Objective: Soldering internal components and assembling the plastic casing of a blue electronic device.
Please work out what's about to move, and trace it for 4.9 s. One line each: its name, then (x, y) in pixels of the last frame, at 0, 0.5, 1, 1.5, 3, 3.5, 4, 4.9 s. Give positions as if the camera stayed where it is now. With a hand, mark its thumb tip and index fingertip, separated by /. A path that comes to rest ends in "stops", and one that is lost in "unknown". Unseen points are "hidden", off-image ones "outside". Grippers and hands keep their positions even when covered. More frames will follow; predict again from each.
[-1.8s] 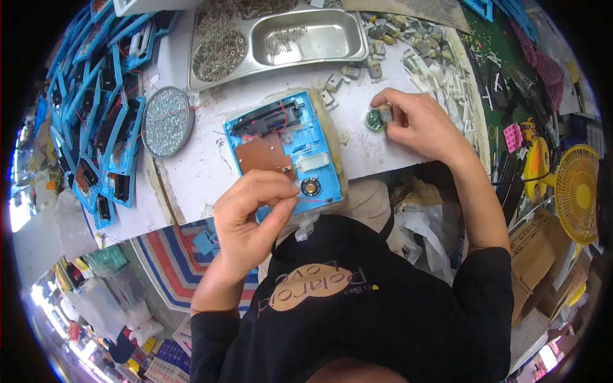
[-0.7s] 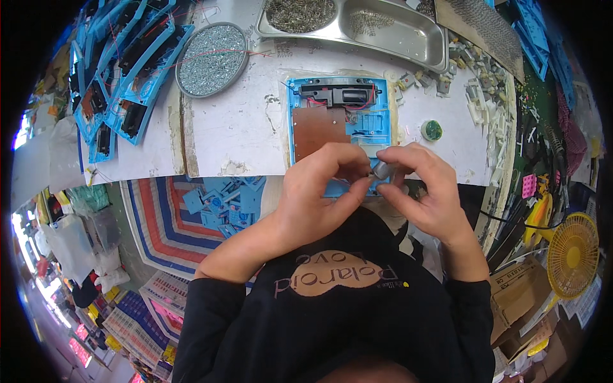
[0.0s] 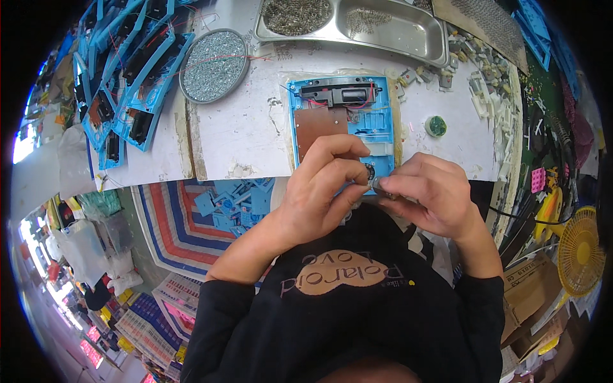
small silver motor: (381, 186) (400, 169) (436, 122) (379, 121) (371, 120) (378, 121) stops
black-handled soldering iron: hidden hidden hidden hidden hidden hidden (560, 170) (463, 172)
left hand: (359, 184)/(362, 174) (349, 132)/(343, 113) (359, 124)/(361, 116) (325, 141)/(324, 133) (346, 127)/(352, 114) (361, 127)/(367, 118) (359, 132)/(360, 125) (368, 124)/(372, 117)
right hand: (387, 200)/(384, 182) (400, 181)/(406, 164) (430, 132)/(438, 111) (385, 131)/(386, 113) (366, 127)/(375, 116) (435, 126)/(438, 120) (565, 177)/(560, 171) (465, 186)/(470, 161)

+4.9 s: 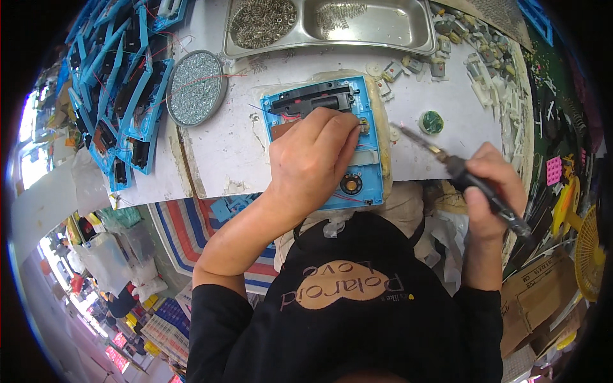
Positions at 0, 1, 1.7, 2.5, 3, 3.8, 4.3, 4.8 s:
black-handled soldering iron: (462, 176) (435, 168) (444, 169) (443, 170) (442, 168) (436, 178) (431, 180) (445, 178)
right hand: (464, 191)/(469, 162) (430, 175)/(434, 154) (441, 179)/(448, 157) (440, 180)/(446, 158) (439, 179)/(445, 156) (433, 188)/(438, 167) (427, 189)/(432, 168) (440, 188)/(448, 166)

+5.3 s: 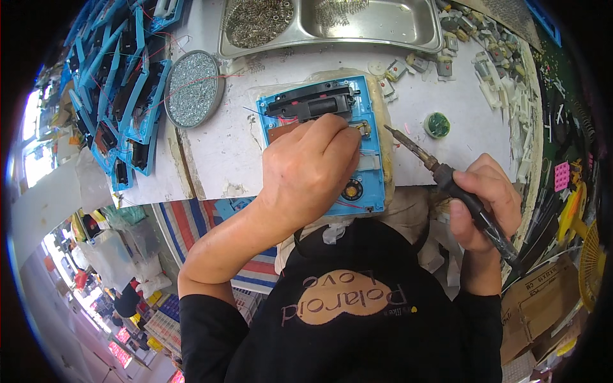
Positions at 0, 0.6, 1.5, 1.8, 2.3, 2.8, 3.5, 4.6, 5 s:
black-handled soldering iron: (454, 186) (456, 187) (448, 182) (448, 180) (447, 175) (412, 174) (395, 168) (402, 176) (411, 174)
left hand: (349, 147)/(356, 136) (326, 140)/(321, 114) (327, 147)/(336, 133) (337, 156)/(351, 142) (319, 137)/(322, 129) (312, 131)/(307, 126) (310, 129)/(305, 125) (312, 128)/(306, 126) (305, 133)/(301, 123)
right hand: (448, 196)/(459, 172) (452, 196)/(461, 170) (446, 194)/(454, 167) (445, 191)/(453, 165) (444, 186)/(452, 158) (410, 186)/(413, 157) (392, 179)/(394, 151) (399, 188)/(400, 166) (406, 185)/(410, 161)

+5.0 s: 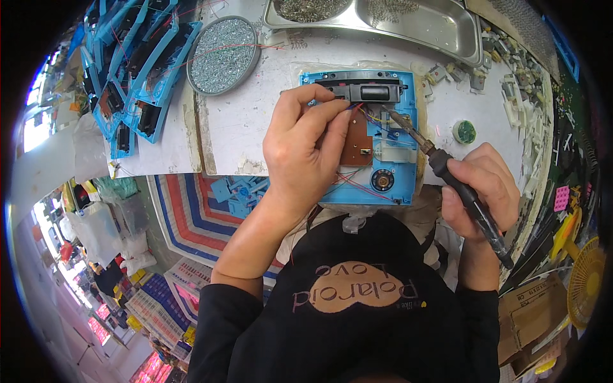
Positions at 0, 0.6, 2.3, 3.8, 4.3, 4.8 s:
black-handled soldering iron: (449, 171) (454, 171) (440, 168) (441, 170) (452, 178) (508, 185)
left hand: (344, 117)/(342, 106) (356, 125)/(353, 118) (352, 116)/(347, 112) unknown
right hand: (441, 181)/(453, 159) (447, 179)/(459, 156) (434, 176)/(442, 154) (436, 180)/(445, 157) (446, 188)/(458, 165) (502, 198)/(520, 172)

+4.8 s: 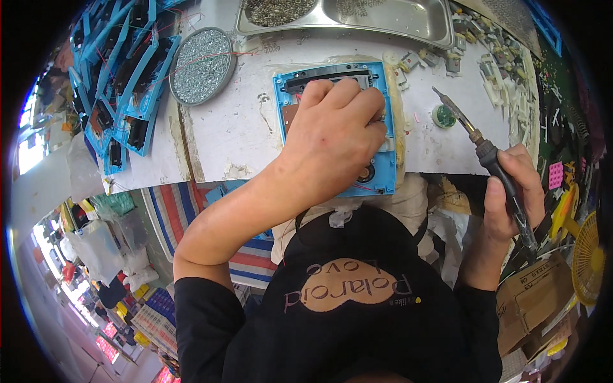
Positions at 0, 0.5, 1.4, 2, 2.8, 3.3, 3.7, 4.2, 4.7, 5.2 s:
black-handled soldering iron: (492, 163) (485, 157) (436, 196) (433, 194) (444, 195) (457, 188) (440, 201) (436, 198) (457, 195) (475, 195)
left hand: (368, 141)/(376, 134) (357, 139)/(365, 131) (346, 165)/(356, 155) (349, 161)/(357, 153) (348, 160)/(358, 152) (351, 156)/(361, 145) (350, 162)/(359, 156) (350, 164)/(360, 155) (350, 164)/(359, 156) (345, 165)/(356, 157)
right hand: (488, 178)/(503, 149) (482, 173)/(496, 145) (435, 204)/(435, 185) (431, 204)/(430, 183) (441, 206)/(443, 184) (453, 201)/(458, 176) (434, 211)/(435, 190) (433, 206)/(432, 187) (452, 207)/(457, 182) (471, 208)/(478, 182)

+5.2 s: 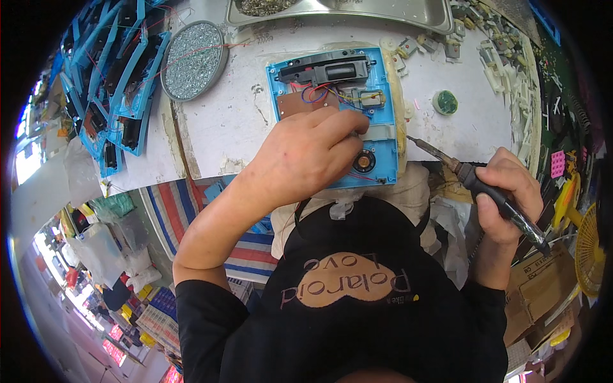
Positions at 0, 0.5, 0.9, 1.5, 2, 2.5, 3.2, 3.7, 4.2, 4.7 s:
black-handled soldering iron: (479, 183) (509, 192) (590, 198) hidden hidden hidden hidden hidden hidden hidden
left hand: (343, 155)/(355, 146) (331, 158)/(342, 145) (315, 156)/(329, 143) (311, 160)/(317, 149) (341, 131)/(355, 114) (353, 123)/(365, 95) stops
right hand: (476, 197)/(482, 170) (509, 202)/(518, 177) (593, 204)/(594, 199) (415, 177)/(425, 161) (392, 131)/(401, 118) (382, 99)/(400, 101) (398, 86)/(404, 85) (389, 102)/(400, 99) (392, 96)/(398, 87) (386, 95)/(393, 97)

